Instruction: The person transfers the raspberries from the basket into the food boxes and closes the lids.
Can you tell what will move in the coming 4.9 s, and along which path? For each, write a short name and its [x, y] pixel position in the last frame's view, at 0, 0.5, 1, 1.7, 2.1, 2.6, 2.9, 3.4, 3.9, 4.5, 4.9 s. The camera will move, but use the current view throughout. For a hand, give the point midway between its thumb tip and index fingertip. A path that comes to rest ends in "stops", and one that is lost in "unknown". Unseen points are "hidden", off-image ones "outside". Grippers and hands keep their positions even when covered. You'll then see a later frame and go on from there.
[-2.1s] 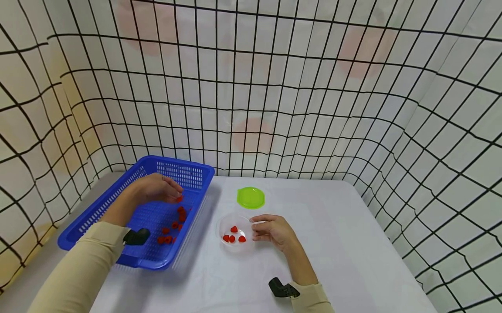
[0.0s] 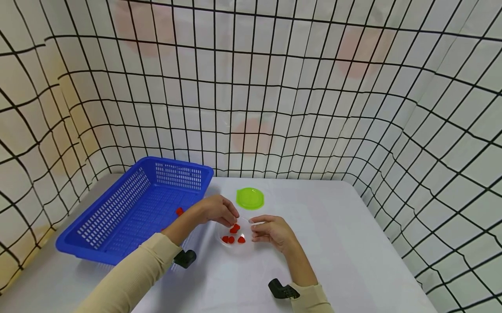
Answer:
red raspberry: [180, 211] [180, 211] [180, 211] [180, 211] [180, 211] [180, 211] [180, 211] [179, 211] [179, 211] [182, 198] [189, 188]
left hand: [241, 217] [236, 203] [202, 184] [177, 202] [179, 207] [177, 201] [180, 204] [183, 208] [183, 208] [185, 195] [192, 183]

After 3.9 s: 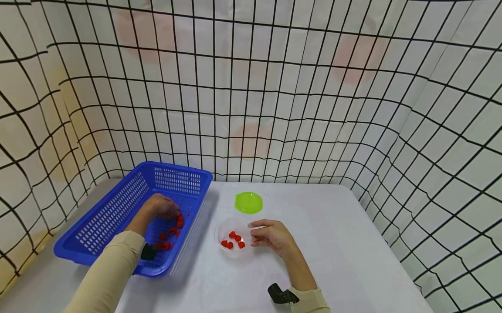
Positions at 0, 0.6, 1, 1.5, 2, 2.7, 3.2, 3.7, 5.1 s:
red raspberry: [178, 215] [181, 202] [188, 192] [217, 201] [233, 219] [235, 230] [235, 230] [242, 239] [242, 239]
left hand: [182, 212] [184, 199] [191, 187] [221, 197] [238, 214] [241, 225] [241, 225] [232, 211] [166, 223]

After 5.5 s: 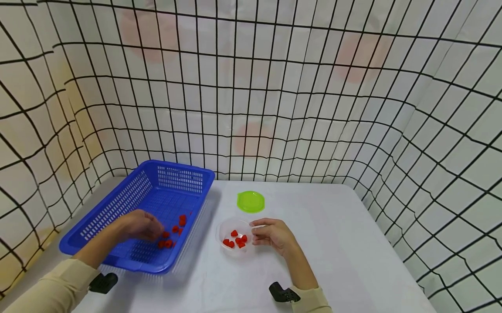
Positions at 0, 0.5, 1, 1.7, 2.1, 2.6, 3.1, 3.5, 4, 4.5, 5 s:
red raspberry: [162, 244] [162, 244] [163, 245] [162, 237] [166, 220] [202, 210] [231, 213] [237, 224] [237, 228] [239, 233] [239, 233]
left hand: [165, 230] [166, 236] [167, 239] [165, 232] [170, 218] [206, 206] [234, 209] [241, 221] [242, 224] [241, 222] [221, 197]

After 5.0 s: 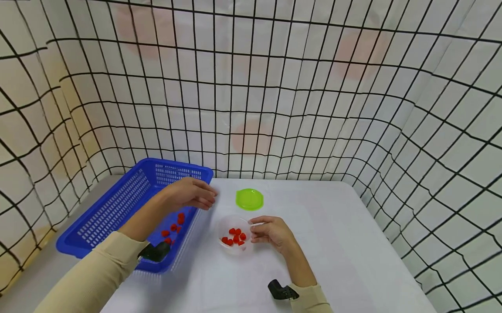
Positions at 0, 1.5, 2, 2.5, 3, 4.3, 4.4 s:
left hand: [219, 196] [172, 213] [172, 204] [177, 206] [183, 211] stops

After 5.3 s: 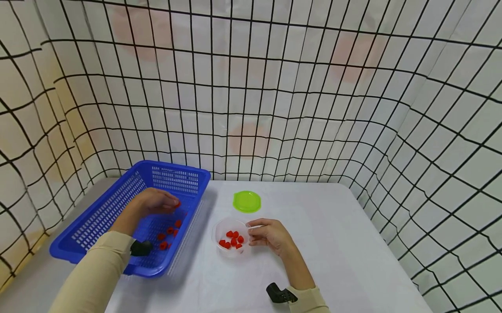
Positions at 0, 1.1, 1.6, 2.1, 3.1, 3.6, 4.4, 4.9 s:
red raspberry: [177, 204] [225, 215] [230, 229] [229, 235] stops
left hand: [182, 202] [230, 212] [236, 225] [235, 224] [174, 205] [162, 215] [166, 225] [167, 232]

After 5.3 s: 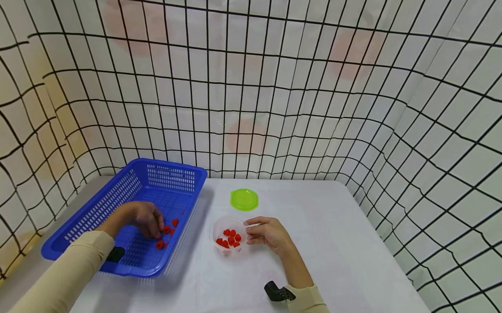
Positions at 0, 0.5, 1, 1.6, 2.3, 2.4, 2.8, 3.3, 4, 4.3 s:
red raspberry: [158, 235] [159, 223] [170, 207] [206, 202] [232, 213] [231, 214] [224, 221] [227, 232] stops
left hand: [163, 233] [165, 221] [177, 203] [210, 200] [237, 208] [237, 210] [231, 217] [231, 218] [214, 193] [196, 188]

